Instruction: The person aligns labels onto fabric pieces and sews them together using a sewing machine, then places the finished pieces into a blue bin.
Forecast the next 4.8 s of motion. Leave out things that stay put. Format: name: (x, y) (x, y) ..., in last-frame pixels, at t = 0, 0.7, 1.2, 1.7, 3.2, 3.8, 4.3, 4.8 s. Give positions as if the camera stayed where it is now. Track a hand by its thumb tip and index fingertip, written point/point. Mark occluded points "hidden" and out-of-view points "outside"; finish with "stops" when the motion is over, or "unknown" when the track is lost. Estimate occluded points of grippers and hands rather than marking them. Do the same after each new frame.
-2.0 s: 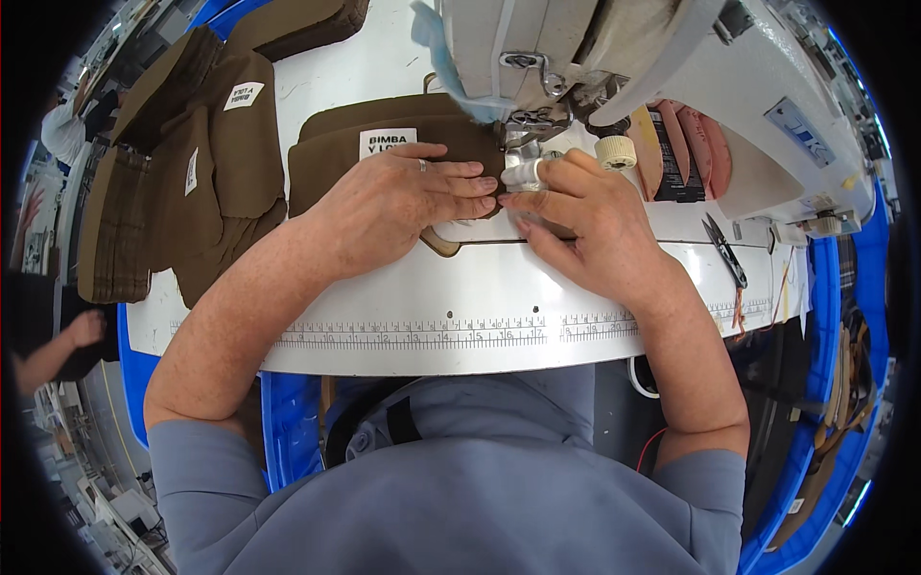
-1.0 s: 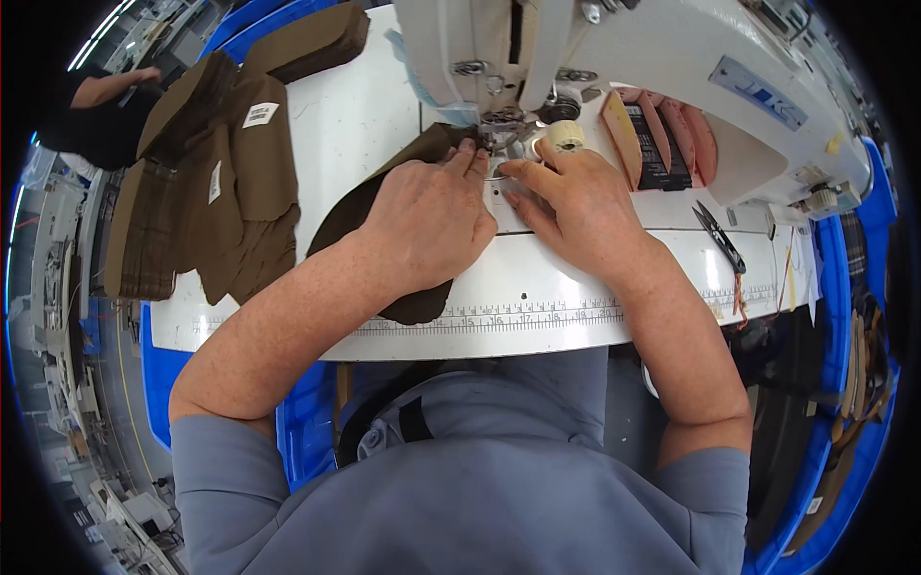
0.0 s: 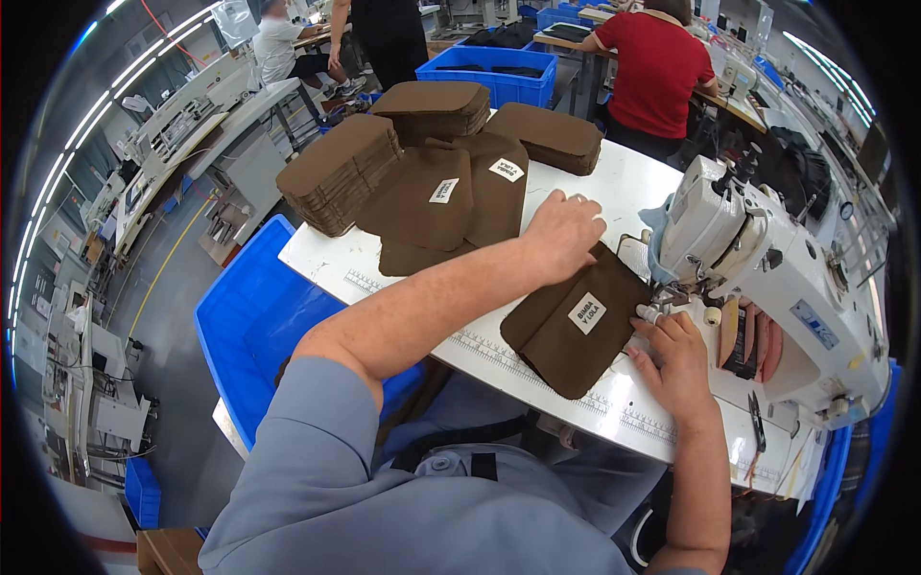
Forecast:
brown fabric panel with white logo label: (578, 316) (587, 328) (591, 341) (590, 335) (589, 336) (584, 331) (586, 332) (592, 338)
left hand: (601, 268)/(592, 241) (607, 329)/(613, 270) (582, 355)/(605, 300) (571, 401)/(579, 398) (584, 388)/(601, 384) (566, 398)/(578, 398) (564, 407)/(577, 403) (573, 411)/(584, 411)
right hand: (632, 355)/(639, 322) (663, 340)/(669, 317) (606, 465)/(614, 459) (594, 456)/(604, 447) (607, 398)/(615, 389) (571, 442)/(588, 416) (581, 441)/(595, 428) (606, 423)/(617, 403)

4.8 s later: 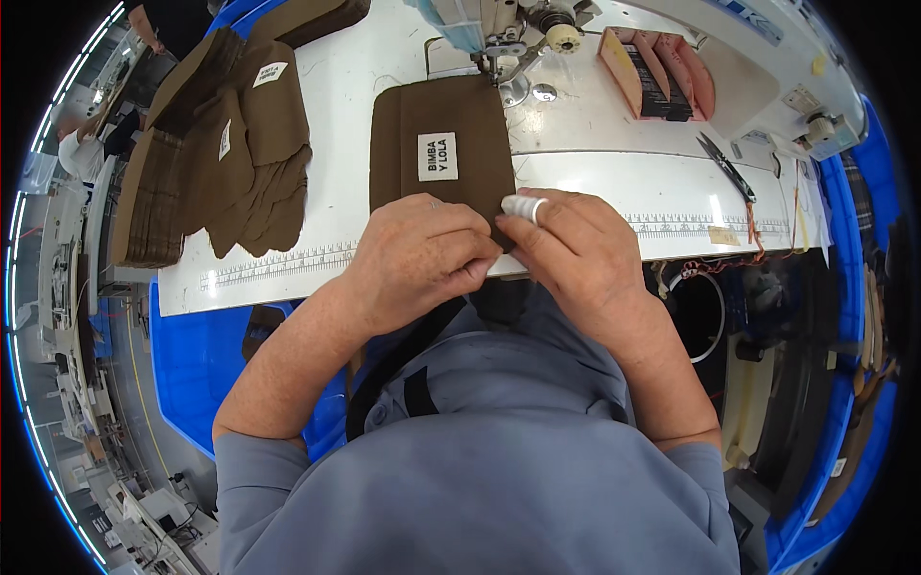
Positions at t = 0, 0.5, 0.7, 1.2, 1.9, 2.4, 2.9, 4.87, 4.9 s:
brown fabric panel with white logo label: (440, 165) (445, 174) (443, 170) (438, 125) (434, 90) (423, 66) (396, 114) (414, 134) (414, 135)
left hand: (477, 261)/(485, 255) (499, 198)/(515, 145) (493, 194)/(510, 138) (485, 171)/(509, 129) (474, 163)/(497, 146) (465, 121)/(486, 102) (475, 118)/(481, 96) (509, 159)/(495, 96) (508, 163)/(501, 106)
right hand: (525, 252)/(518, 222) (533, 258)/(528, 243) (530, 251)/(528, 239) (531, 189)/(530, 178) (519, 144)/(518, 132) (520, 128)/(513, 108) (528, 107)/(529, 97) (544, 145)/(528, 140) (545, 146)/(529, 141)

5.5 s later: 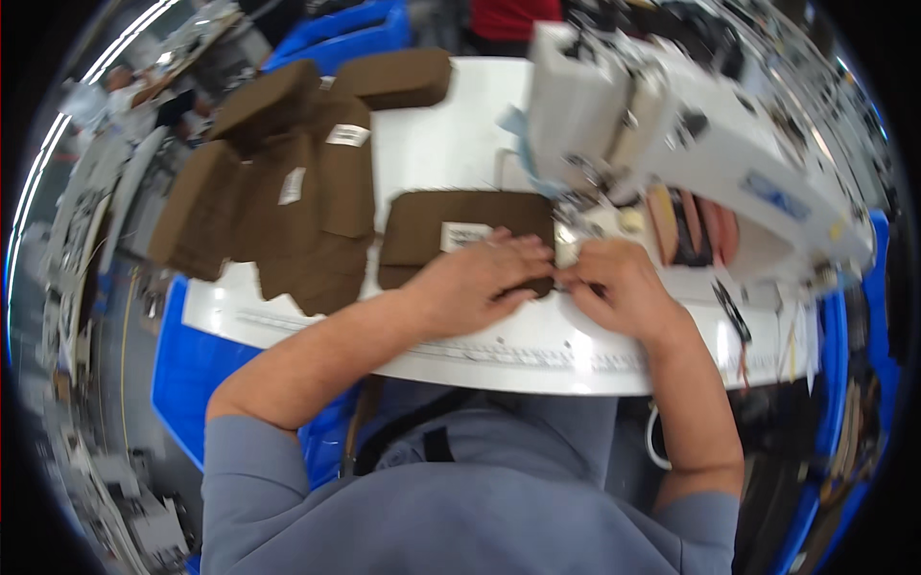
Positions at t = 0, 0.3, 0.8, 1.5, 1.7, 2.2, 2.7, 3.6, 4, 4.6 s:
brown fabric panel with white logo label: (466, 241) (469, 233) (469, 195) (460, 210) (476, 287) (492, 329) (513, 305) (496, 330) (494, 312) (483, 285)
left hand: (525, 299)/(546, 269) (516, 283)/(541, 263) (519, 231)/(541, 212) (532, 245)/(511, 179) (543, 286)/(496, 213) (500, 277)/(463, 261) (517, 284)/(492, 215) (505, 333)/(487, 250) (497, 318)/(473, 236) (508, 369)/(510, 280)
right hand: (578, 287)/(570, 282) (574, 278)/(561, 273) (571, 253)/(562, 237) (581, 248)/(572, 236) (580, 248)/(571, 237) (583, 247)/(574, 235) (552, 293)/(552, 249) (528, 378)/(551, 286) (543, 346)/(565, 264) (683, 286)/(692, 263)

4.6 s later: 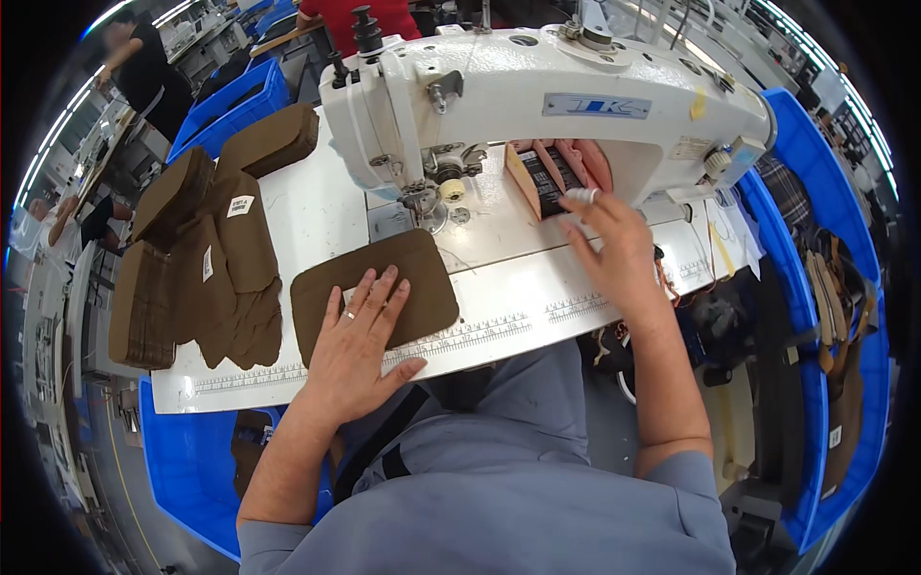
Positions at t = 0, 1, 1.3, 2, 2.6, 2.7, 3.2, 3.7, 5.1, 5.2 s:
black printed care labels: hidden (488, 276) (488, 283) (487, 280) (503, 293) (501, 293) (505, 295) (428, 302) (419, 269) (419, 269)
left hand: (426, 362)/(402, 283) (484, 257)/(498, 253) (490, 265)/(494, 257) (490, 268)/(493, 255) (468, 299)/(468, 270) (466, 303)/(467, 281) (486, 304)/(484, 289) (431, 286)/(427, 284) (418, 260)/(410, 260) (419, 260)/(411, 260)
right hand: (564, 229)/(563, 205) (546, 261)/(544, 250) (574, 198)/(570, 183) (528, 314)/(529, 292) (534, 304)/(538, 284) (535, 308)/(538, 287) (535, 308)/(538, 293) (488, 327)/(487, 295) (462, 311)/(458, 273) (456, 304)/(452, 268)

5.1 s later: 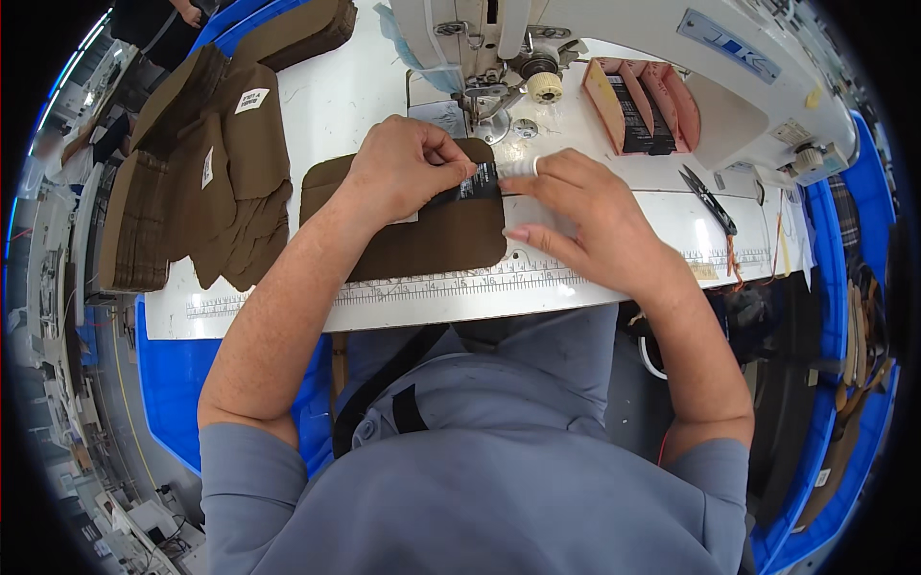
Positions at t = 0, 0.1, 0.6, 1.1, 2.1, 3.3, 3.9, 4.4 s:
brown fabric panel with white logo label: (403, 213) (403, 213) (397, 205) (386, 165) (386, 135) (367, 243) (187, 347) (277, 348)
black printed care labels: (466, 184) (465, 184) (464, 175) (452, 137) (448, 109) (423, 188) (138, 324) (254, 343)
left hand: (464, 173)/(453, 172) (465, 174)/(455, 172) (467, 225)/(478, 186) (455, 189)/(468, 147) (449, 149)/(452, 111) (414, 209)/(373, 130) (163, 341)/(160, 314) (260, 343)/(254, 349)
right hand: (515, 243)/(516, 196) (508, 234)/(509, 189) (510, 227)/(504, 186) (496, 190)/(487, 144) (496, 182)/(498, 135) (523, 159)/(518, 136) (555, 139)/(545, 119) (562, 138)/(549, 116)

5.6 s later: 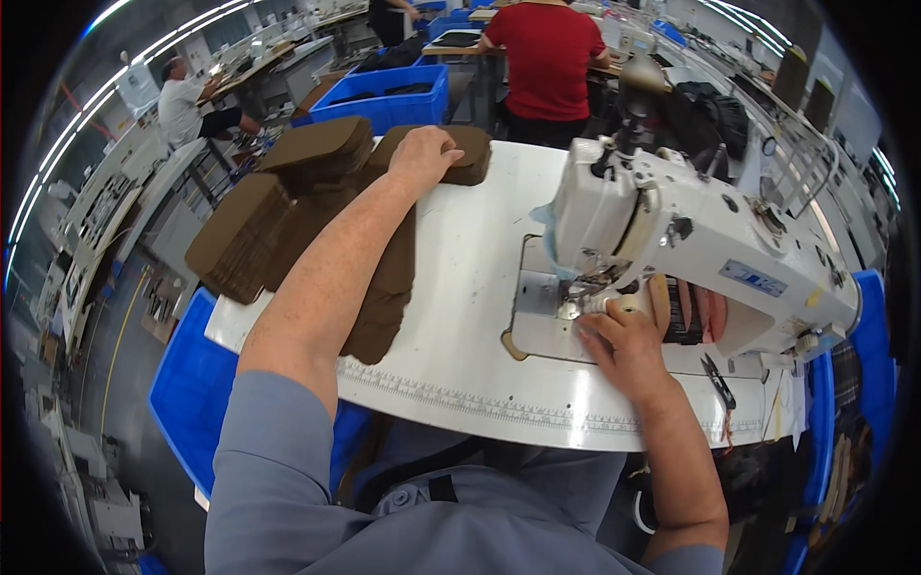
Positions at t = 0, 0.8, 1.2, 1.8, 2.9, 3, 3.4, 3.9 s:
plain brown fabric panel: (435, 145) (421, 114) (490, 364) (518, 368) stops
brown fabric pocket piece with white logo label: (323, 244) (323, 244) (323, 244) (323, 244) (296, 212) (302, 196) (508, 454) (506, 466)
left hand: (456, 155)/(446, 149) (415, 116)/(416, 114) (517, 395)/(533, 357) (498, 394)/(495, 322) (293, 207)/(286, 200) (301, 210)/(295, 204) (484, 439)/(512, 412) (467, 459)/(501, 425)
right hand: (585, 337)/(585, 323) (580, 333)/(588, 328) (595, 331)/(594, 320) (555, 399)/(575, 340) (573, 394)/(589, 349) (577, 392)/(592, 348) (625, 470)/(587, 395) (574, 479)/(571, 445)

